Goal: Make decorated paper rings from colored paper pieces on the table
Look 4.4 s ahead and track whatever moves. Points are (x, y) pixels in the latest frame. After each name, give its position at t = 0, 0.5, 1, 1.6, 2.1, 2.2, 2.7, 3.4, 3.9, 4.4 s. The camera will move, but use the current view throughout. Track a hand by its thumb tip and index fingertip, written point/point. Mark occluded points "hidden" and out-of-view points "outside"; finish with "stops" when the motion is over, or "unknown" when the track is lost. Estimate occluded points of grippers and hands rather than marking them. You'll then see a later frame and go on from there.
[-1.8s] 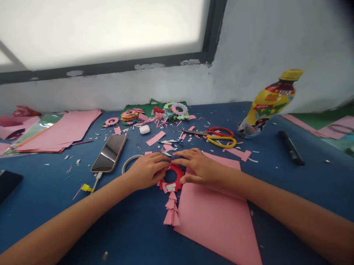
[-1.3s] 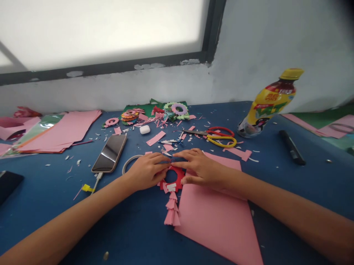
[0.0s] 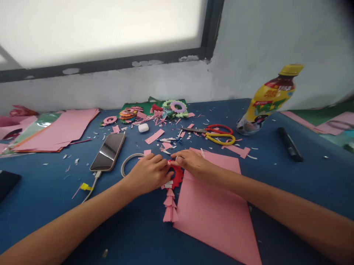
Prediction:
left hand: (174, 173)/(169, 168) (172, 173)/(169, 169) (169, 173)/(171, 168) (167, 172)/(170, 168) (168, 173)/(173, 167) (168, 173)/(173, 167) (170, 173)/(173, 168) (165, 178)/(164, 173) stops
right hand: (175, 157)/(168, 162) (178, 160)/(172, 165) (177, 170)/(171, 162) (179, 176)/(171, 163) (179, 176)/(170, 162) (179, 177)/(170, 162) (178, 162)/(173, 160) (172, 163)/(169, 165) (174, 160)/(175, 167) (163, 154)/(165, 158)

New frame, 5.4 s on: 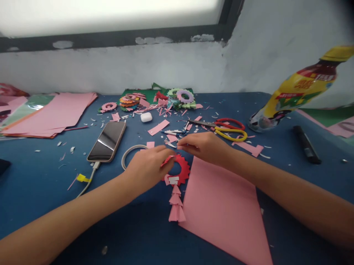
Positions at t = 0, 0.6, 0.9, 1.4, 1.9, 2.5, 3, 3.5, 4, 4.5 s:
left hand: (173, 160)/(174, 155) (173, 147)/(172, 151) (175, 150)/(174, 153) (175, 157)/(176, 160) (175, 165)/(178, 162) (176, 167)/(179, 163) (178, 168)/(177, 163) (172, 153)/(173, 149) (173, 157)/(172, 155) (172, 160)/(172, 159)
right hand: (180, 147)/(179, 148) (178, 150)/(177, 152) (178, 152)/(177, 153) (182, 149)/(183, 153) (183, 151)/(186, 153) (182, 148)/(179, 150) (180, 151)/(178, 154) (179, 153)/(177, 152) (180, 158)/(175, 158) (181, 156)/(177, 157)

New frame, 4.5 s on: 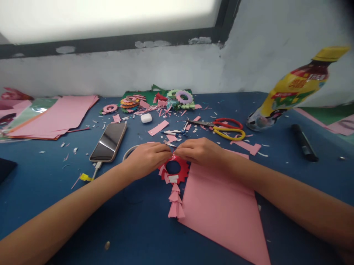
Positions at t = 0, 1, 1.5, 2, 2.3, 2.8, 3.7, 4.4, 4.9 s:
left hand: (171, 159)/(172, 158) (169, 164)/(169, 163) (174, 158)/(171, 161) (176, 158)/(172, 158) (174, 157)/(180, 157) (171, 157)/(175, 157) stops
right hand: (180, 155)/(176, 157) (181, 155)/(177, 157) (178, 154)/(177, 154) (180, 149)/(180, 148) (183, 149)/(182, 149) (181, 149)/(181, 152) (180, 152)/(176, 154) (177, 154)/(174, 154) (179, 152)/(175, 157)

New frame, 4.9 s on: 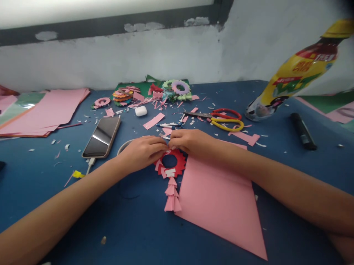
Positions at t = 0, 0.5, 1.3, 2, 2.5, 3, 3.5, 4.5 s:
left hand: (166, 151)/(169, 152) (167, 151)/(169, 151) (166, 150)/(168, 148) (167, 153)/(169, 155) (169, 156)/(170, 156) (168, 157)/(171, 154) (169, 158)/(169, 158) (163, 157)/(172, 155)
right hand: (175, 145)/(171, 150) (176, 143)/(172, 149) (175, 142)/(171, 147) (171, 144)/(169, 150) (170, 147)/(169, 150) (175, 144)/(169, 149) (173, 146)/(169, 147) (180, 135)/(172, 137)

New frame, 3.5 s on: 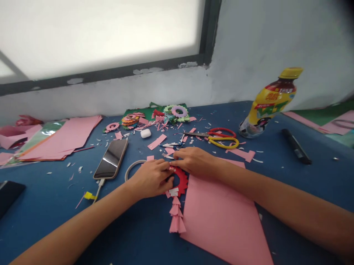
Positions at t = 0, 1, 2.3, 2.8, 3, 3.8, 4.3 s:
scissors with red and yellow handles: (215, 138) (215, 138) (212, 136) (202, 134) (202, 134) (199, 139) (199, 139)
white tape roll: (135, 169) (135, 169) (152, 157) (147, 148) (147, 150) (151, 154) (152, 157)
left hand: (173, 177)/(172, 177) (167, 176)/(176, 174) (151, 174)/(158, 140) (149, 164)/(147, 125) (151, 166)/(150, 128) (154, 171)/(156, 133) (155, 174)/(159, 136)
right hand: (176, 166)/(172, 166) (182, 155)/(175, 157) (220, 137)/(221, 135) (205, 140)/(196, 128) (204, 142)/(195, 131) (201, 144)/(195, 133) (202, 144)/(196, 133)

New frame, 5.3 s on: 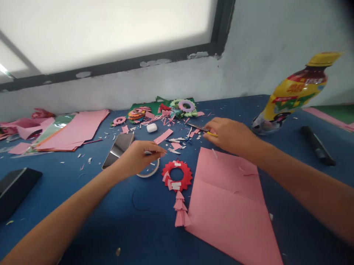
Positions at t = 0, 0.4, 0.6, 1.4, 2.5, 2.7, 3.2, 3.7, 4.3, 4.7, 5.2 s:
scissors with red and yellow handles: (206, 130) (213, 135) stops
white tape roll: (148, 166) (143, 163) (140, 161) stops
left hand: (163, 153)/(167, 154) (175, 162)/(180, 162) (175, 163)/(180, 162) (173, 166)/(177, 167) (173, 166)/(176, 165) stops
right hand: (203, 135)/(206, 134) (178, 158)/(182, 160) (178, 159)/(179, 161) (181, 160)/(180, 164) (182, 161)/(183, 165) (181, 162)/(183, 165) (183, 164)/(179, 165) stops

